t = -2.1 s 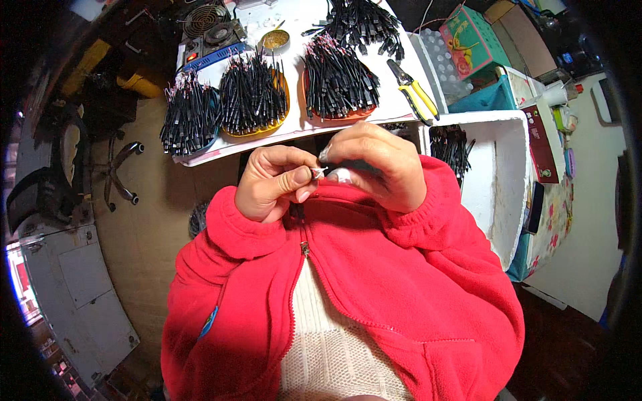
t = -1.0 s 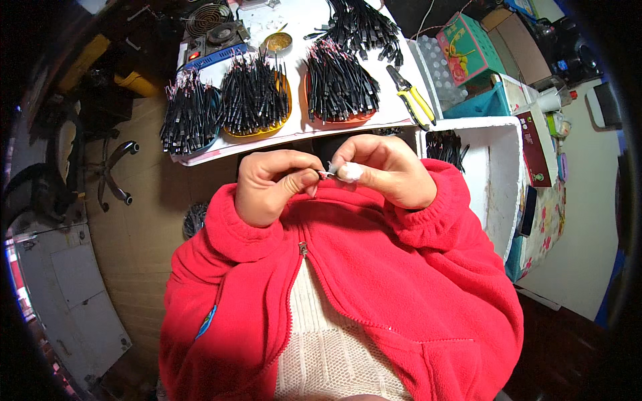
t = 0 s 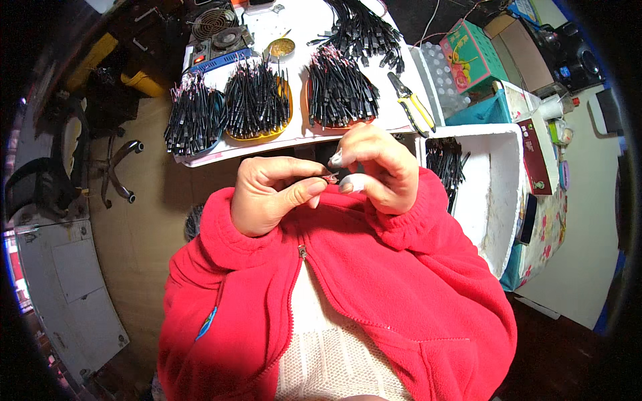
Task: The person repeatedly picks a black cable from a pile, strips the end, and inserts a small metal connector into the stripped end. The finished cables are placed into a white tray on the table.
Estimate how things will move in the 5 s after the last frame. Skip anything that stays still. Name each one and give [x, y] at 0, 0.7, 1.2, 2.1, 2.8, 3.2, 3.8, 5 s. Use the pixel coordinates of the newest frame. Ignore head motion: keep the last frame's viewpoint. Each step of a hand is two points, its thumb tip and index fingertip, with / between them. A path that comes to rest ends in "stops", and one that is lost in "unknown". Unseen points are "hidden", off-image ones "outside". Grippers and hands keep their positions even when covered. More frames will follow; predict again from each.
black multi-head cable bundle: [323, 177] [279, 44] [281, 50] [238, 38] [218, 46] [221, 45] [250, 56] [446, 172]
left hand: [319, 185]/[327, 176] [275, 49]/[273, 45] [280, 50]/[279, 48] [237, 38]/[235, 33] [215, 43]/[215, 45] [217, 44]/[216, 45] [255, 48]/[257, 42] [208, 110]/[207, 109]
right hand: [341, 175]/[343, 163] [360, 100]/[353, 106] [361, 100]/[357, 104] [352, 116]/[348, 118] [343, 119]/[342, 122] [342, 118]/[342, 122] [304, 107]/[299, 85] [448, 163]/[453, 172]

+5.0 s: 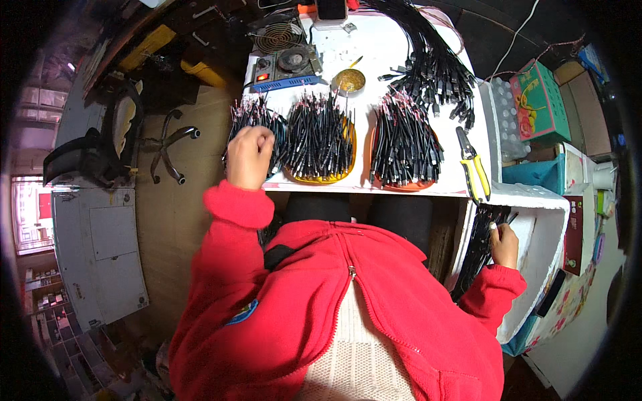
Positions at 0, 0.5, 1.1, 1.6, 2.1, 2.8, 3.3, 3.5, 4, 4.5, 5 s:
black multi-head cable bundle: [490, 233] [478, 210] hidden hidden hidden hidden hidden hidden hidden hidden hidden
short black cable with stripped end: hidden [264, 104] [261, 105] [250, 145] [288, 155] [319, 171] [338, 192] [345, 199] [343, 208] stops
short black connector cable: hidden hidden hidden [355, 125] [359, 120] [331, 195] [339, 197] [344, 204] [341, 218] [341, 225] [344, 223]
left hand: [268, 139]/[267, 137] [283, 118]/[273, 121] [261, 109]/[258, 108] [249, 145]/[254, 145] [285, 157]/[291, 160] [311, 168]/[323, 161] [332, 186]/[341, 183] [342, 195]/[349, 193] [335, 204]/[346, 210] [338, 200]/[350, 210] [338, 206]/[350, 204]
right hand: [493, 225]/[496, 233] [476, 214]/[482, 217] [454, 206]/[461, 206] [360, 131]/[368, 130] [360, 117]/[366, 117] [329, 188]/[338, 183] [358, 192]/[362, 182] [356, 197]/[358, 188] [361, 205]/[357, 196] [362, 201]/[358, 190] [365, 196]/[359, 187]

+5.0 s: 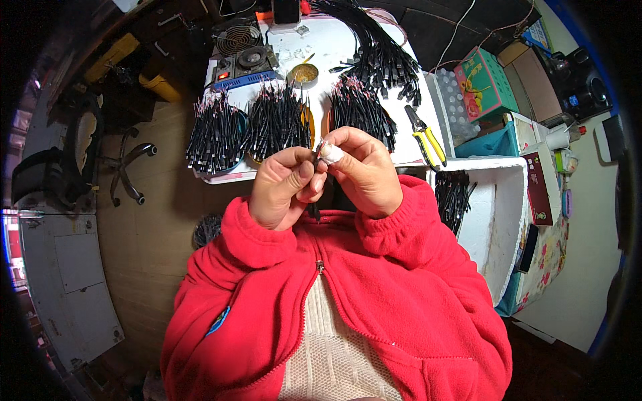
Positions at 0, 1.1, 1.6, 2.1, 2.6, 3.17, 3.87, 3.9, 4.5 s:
short black cable with stripped end: [315, 163] [320, 141] [349, 140] [354, 150] [360, 158] [360, 165] [326, 132] [326, 131] [312, 80]
short black connector cable: [314, 180] [320, 144] hidden hidden hidden hidden hidden hidden hidden
short black connector cable: hidden [378, 110] [354, 136] [357, 150] [362, 158] [361, 166] hidden hidden hidden
long black USB cable: hidden hidden hidden hidden hidden hidden [370, 50] [372, 50] [322, 142]
left hand: [306, 165]/[317, 164] [318, 142]/[323, 142] [341, 136]/[349, 128] [352, 151]/[361, 144] [357, 157]/[363, 155] [356, 165]/[365, 166] [322, 137]/[329, 142] [320, 136]/[327, 142] [304, 49]/[318, 53]
right hand: [331, 149]/[324, 145] [380, 110]/[384, 112] [349, 152]/[356, 151] [348, 168]/[358, 169] [371, 154]/[372, 149] [372, 154]/[364, 153] [370, 55]/[375, 54] [372, 54]/[376, 53] [331, 191]/[337, 185]

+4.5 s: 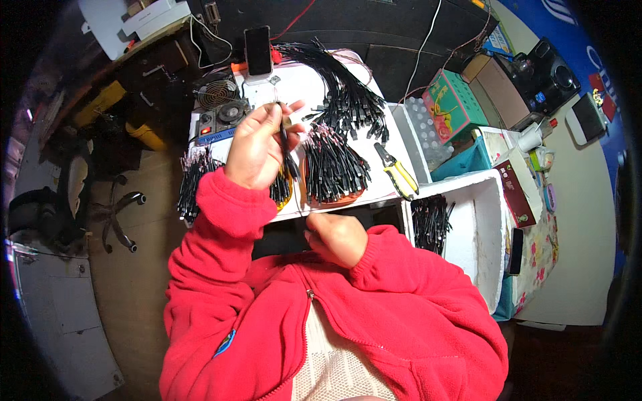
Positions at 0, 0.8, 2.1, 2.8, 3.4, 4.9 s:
short black cable with stripped end: [284, 135] [285, 196] [308, 205] [307, 216] [317, 232] [327, 230]
long black USB cable: [298, 190] [298, 196] [310, 203] hidden hidden hidden
left hand: [274, 107]/[287, 110] [280, 194]/[292, 191] [306, 207]/[316, 204] [305, 222]/[311, 223] [311, 236]/[316, 237] [317, 240]/[319, 227]
right hand: [311, 233]/[316, 227] [321, 173]/[317, 171] [319, 194]/[311, 190] [354, 172]/[353, 187] [357, 201]/[358, 201] [339, 235]/[343, 225]

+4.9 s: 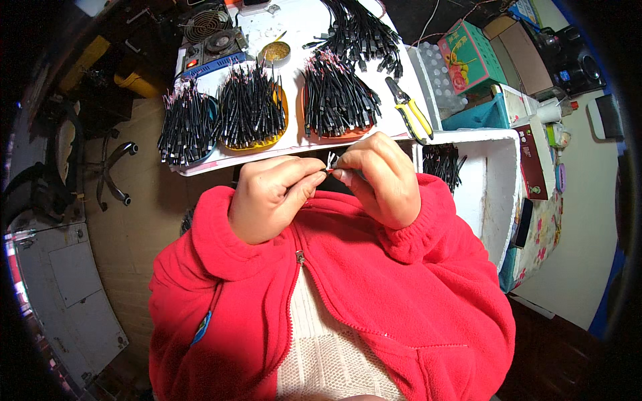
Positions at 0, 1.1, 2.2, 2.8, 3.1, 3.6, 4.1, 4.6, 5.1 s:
short black cable with stripped end: [328, 168] [308, 177] [309, 173] [302, 188] [311, 196] [315, 173] [291, 110] [276, 53] [276, 55]
left hand: [315, 181]/[318, 164] [302, 175]/[309, 176] [304, 176]/[306, 170] [294, 184]/[307, 179] [301, 187]/[316, 184] [306, 178]/[317, 168] [288, 112]/[294, 99] [277, 52]/[273, 49] [275, 54]/[272, 54]
right hand: [342, 176]/[348, 164] [323, 177]/[323, 167] [328, 173]/[324, 168] [331, 188]/[325, 171] [328, 193]/[331, 181] [330, 175]/[331, 160] [356, 119]/[350, 102] [359, 114]/[351, 116] [355, 109]/[349, 109]

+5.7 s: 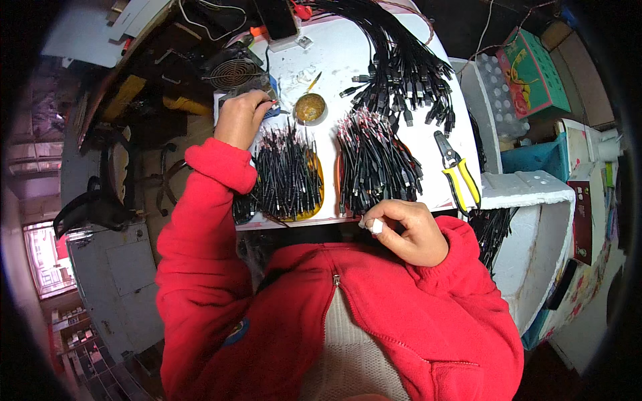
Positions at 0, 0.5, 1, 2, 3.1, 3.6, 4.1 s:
short black cable with stripped end: [271, 103] [244, 97] [247, 97] [352, 251] [481, 232] hidden hidden
short black cable with stripped end: hidden hidden hidden hidden hidden [213, 150] [194, 155]
left hand: [269, 103]/[266, 100] [242, 98]/[240, 93] [245, 98]/[243, 95] [336, 265]/[355, 214] [220, 161]/[216, 156] [215, 154]/[211, 156] [198, 165]/[195, 159]
right hand: [376, 226]/[369, 222] [370, 227]/[366, 223] [370, 220]/[364, 217] [361, 296]/[365, 284] [482, 226]/[490, 233] [379, 209]/[387, 205] [324, 147]/[335, 146]

